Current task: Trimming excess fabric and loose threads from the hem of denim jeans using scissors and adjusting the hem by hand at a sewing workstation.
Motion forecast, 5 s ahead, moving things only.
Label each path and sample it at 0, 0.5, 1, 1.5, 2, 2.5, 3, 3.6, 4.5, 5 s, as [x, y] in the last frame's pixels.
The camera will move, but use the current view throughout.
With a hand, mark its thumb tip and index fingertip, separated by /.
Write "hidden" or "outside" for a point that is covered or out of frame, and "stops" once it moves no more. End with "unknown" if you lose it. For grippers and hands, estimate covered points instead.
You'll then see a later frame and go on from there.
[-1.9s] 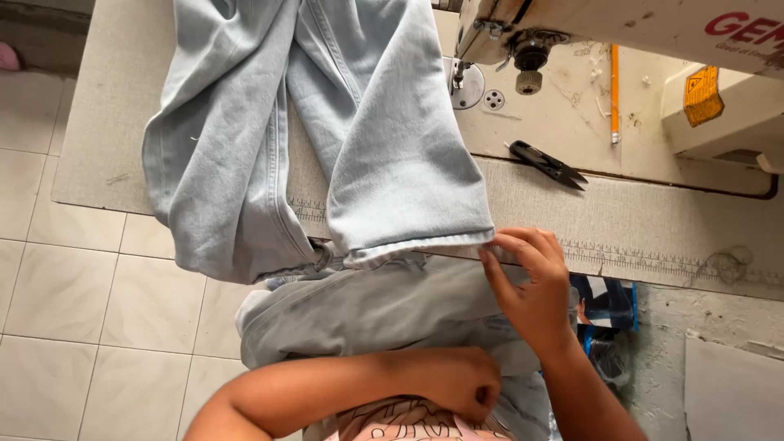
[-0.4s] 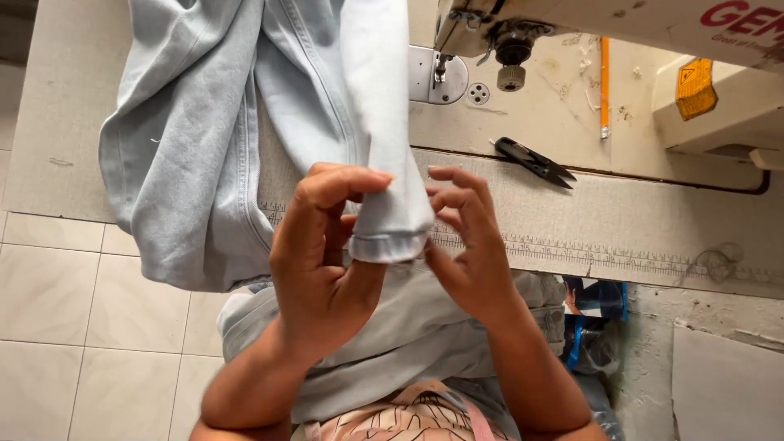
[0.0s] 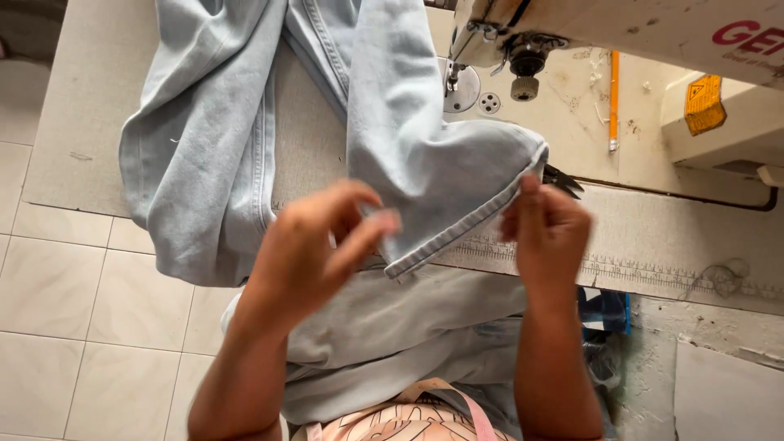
light blue denim jeans: [374, 135] [363, 117] [324, 109] [316, 107] [325, 94] [323, 89] [322, 93] [337, 106] stops
left hand: [395, 226]/[380, 216] [265, 0]/outside [407, 222]/[390, 186] [387, 182]/[410, 162] [352, 160]/[346, 174] [381, 293]/[380, 296] [401, 208]/[415, 169] [348, 274]/[363, 273] [423, 207]/[437, 197] [448, 258]/[453, 240]
right hand: [526, 178]/[507, 219] [434, 229]/[437, 222] [481, 221]/[473, 207] [432, 225]/[419, 197] [440, 209]/[435, 184] [447, 219]/[443, 207] [441, 243]/[441, 232] [456, 210]/[455, 220] [462, 276]/[462, 248] unknown

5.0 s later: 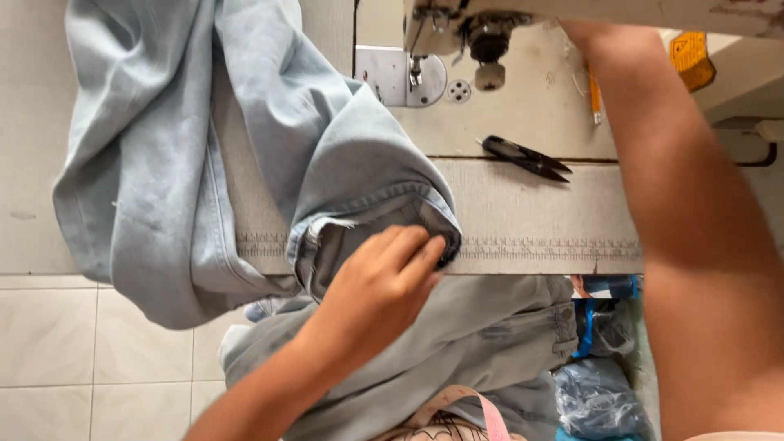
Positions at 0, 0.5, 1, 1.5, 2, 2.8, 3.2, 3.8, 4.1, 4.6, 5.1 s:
large black tailor scissors: hidden hidden [559, 170] [684, 371] [557, 417] [367, 248] [424, 176] [411, 135] [438, 157] [404, 145] [312, 272]
left hand: [432, 268]/[434, 249] [418, 293]/[422, 271] [326, 248]/[345, 229] [453, 206]/[563, 197] [416, 400]/[461, 373] [386, 390]/[332, 328] [423, 278]/[387, 254] [424, 244]/[393, 218] [428, 262]/[395, 227] [423, 244]/[391, 219] [266, 352]/[255, 319]

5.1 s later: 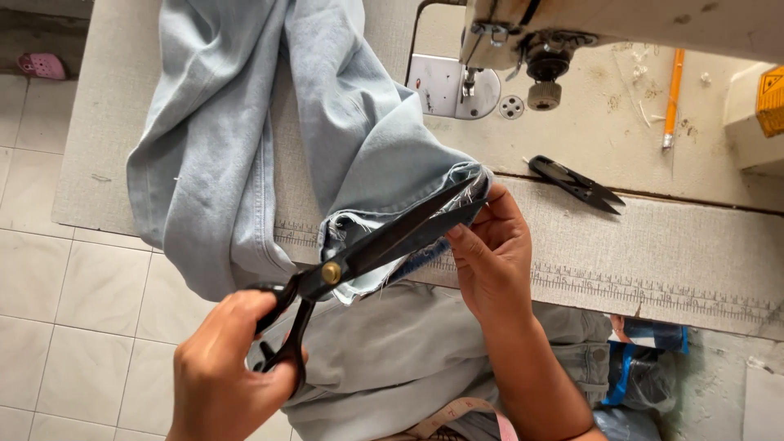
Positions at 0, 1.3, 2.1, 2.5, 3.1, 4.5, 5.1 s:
light blue denim jeans: [333, 123] [336, 151] [331, 143] [329, 143] [326, 148] [325, 154] [322, 154]
large black tailor scissors: [337, 269] [327, 284] [335, 271] [341, 262] [348, 258] [332, 286] [337, 284]
left hand: [282, 339]/[276, 305] [261, 371]/[269, 321] [264, 352]/[278, 309] [273, 344]/[291, 306] [280, 336]/[301, 293] [260, 381]/[278, 336] [272, 380]/[284, 335]
right hand: [451, 228]/[465, 193] [439, 230]/[466, 203] [422, 237]/[454, 210] [423, 234]/[454, 211] [421, 239]/[451, 214] [428, 240]/[456, 203] [426, 247]/[455, 212]

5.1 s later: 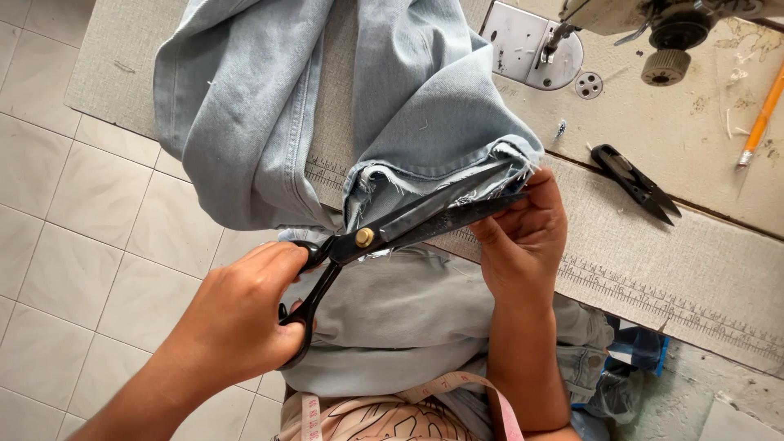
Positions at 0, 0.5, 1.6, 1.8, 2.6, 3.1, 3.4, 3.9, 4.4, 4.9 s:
light blue denim jeans: [380, 92] [381, 89] [397, 81] [397, 96] [392, 103] [380, 83] [385, 69] [393, 50] [393, 35] [387, 50]
large black tailor scissors: [368, 236] [377, 233] [420, 227] [591, 199] [741, 76] stops
left hand: [280, 319]/[299, 277] [291, 311]/[308, 287] [340, 301]/[342, 259] [462, 281]/[433, 256] [616, 182]/[623, 176] outside/[323, 28] [341, 8]/outside [468, 173]/[475, 170] [479, 171]/[473, 174] [482, 215]/[460, 227]
right hand: [474, 216]/[513, 185] [476, 211]/[515, 178] [485, 242]/[506, 207] [452, 286]/[479, 277] [478, 300]/[512, 279] [556, 185]/[560, 173] [561, 225]/[586, 223] [503, 208]/[503, 194] [500, 189]/[497, 198] [501, 230]/[497, 229]

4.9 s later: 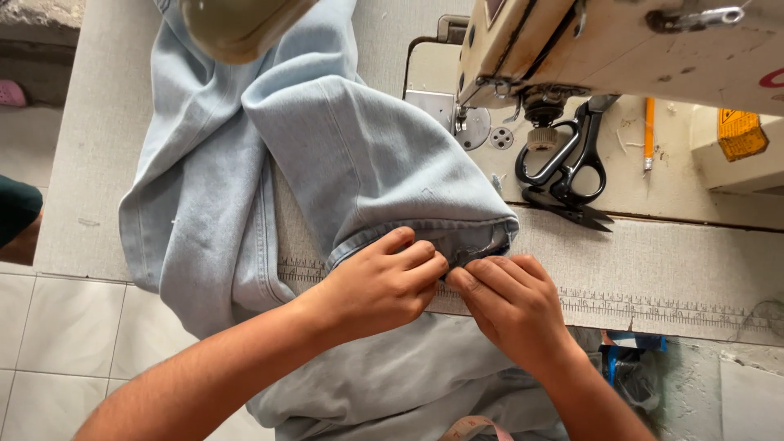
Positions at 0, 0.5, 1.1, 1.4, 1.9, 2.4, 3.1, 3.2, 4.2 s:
light blue denim jeans: [318, 159] [320, 163] [319, 161] [316, 165] [318, 168] [321, 162] [344, 160] [348, 163] [329, 168]
large black tailor scissors: [592, 116] [592, 116] [592, 116] [592, 116] [592, 116] [592, 116] [592, 116] [592, 116] [595, 317]
left hand: [437, 271]/[422, 284] [415, 285]/[417, 273] [384, 303]/[398, 291] [360, 291]/[370, 280] [370, 314]/[369, 314] [411, 346]/[406, 275] [446, 303]/[433, 267] [478, 294]/[453, 259] [600, 350]/[580, 321]
right hand: [457, 279]/[454, 278] [434, 311]/[439, 283] [402, 340]/[428, 272] [408, 339]/[428, 274] [402, 339]/[425, 274] [413, 339]/[432, 277] [415, 335]/[440, 278] [412, 335]/[444, 291] [430, 324]/[446, 290]

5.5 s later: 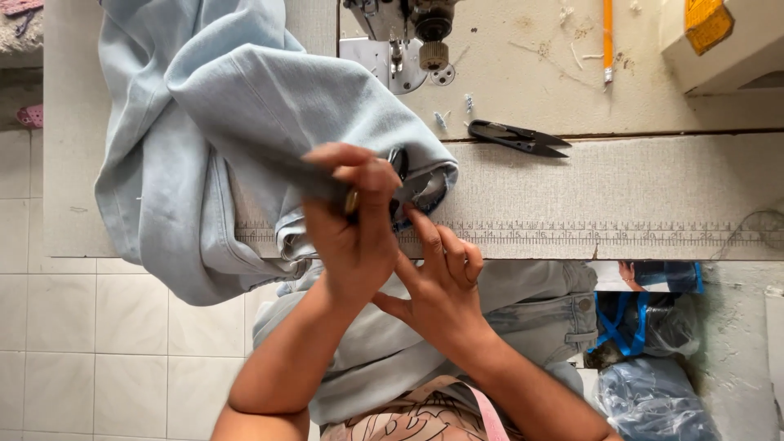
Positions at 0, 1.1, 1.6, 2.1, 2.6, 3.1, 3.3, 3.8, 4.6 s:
light blue denim jeans: [263, 123] [259, 133] [255, 122] [258, 140] [273, 141] [254, 138] [249, 127] [240, 127] [242, 129]
large black tailor scissors: [343, 196] [332, 197] [305, 217] [330, 182] [597, 74] [578, 77] stops
left hand: [363, 174]/[356, 172] [362, 162]/[361, 158] [363, 171]/[356, 164] [383, 160]/[369, 137] [600, 74]/[614, 76] [411, 163]/[440, 157] [367, 196]/[374, 173] [352, 212]/[365, 199] [373, 229]/[376, 226]
right hand: [370, 288]/[383, 240] [371, 291]/[390, 245] [368, 291]/[388, 248] [366, 298]/[387, 246] [368, 296]/[394, 257] [395, 274]/[383, 238] [414, 257]/[381, 229] [440, 216]/[383, 206] [410, 228]/[395, 212]

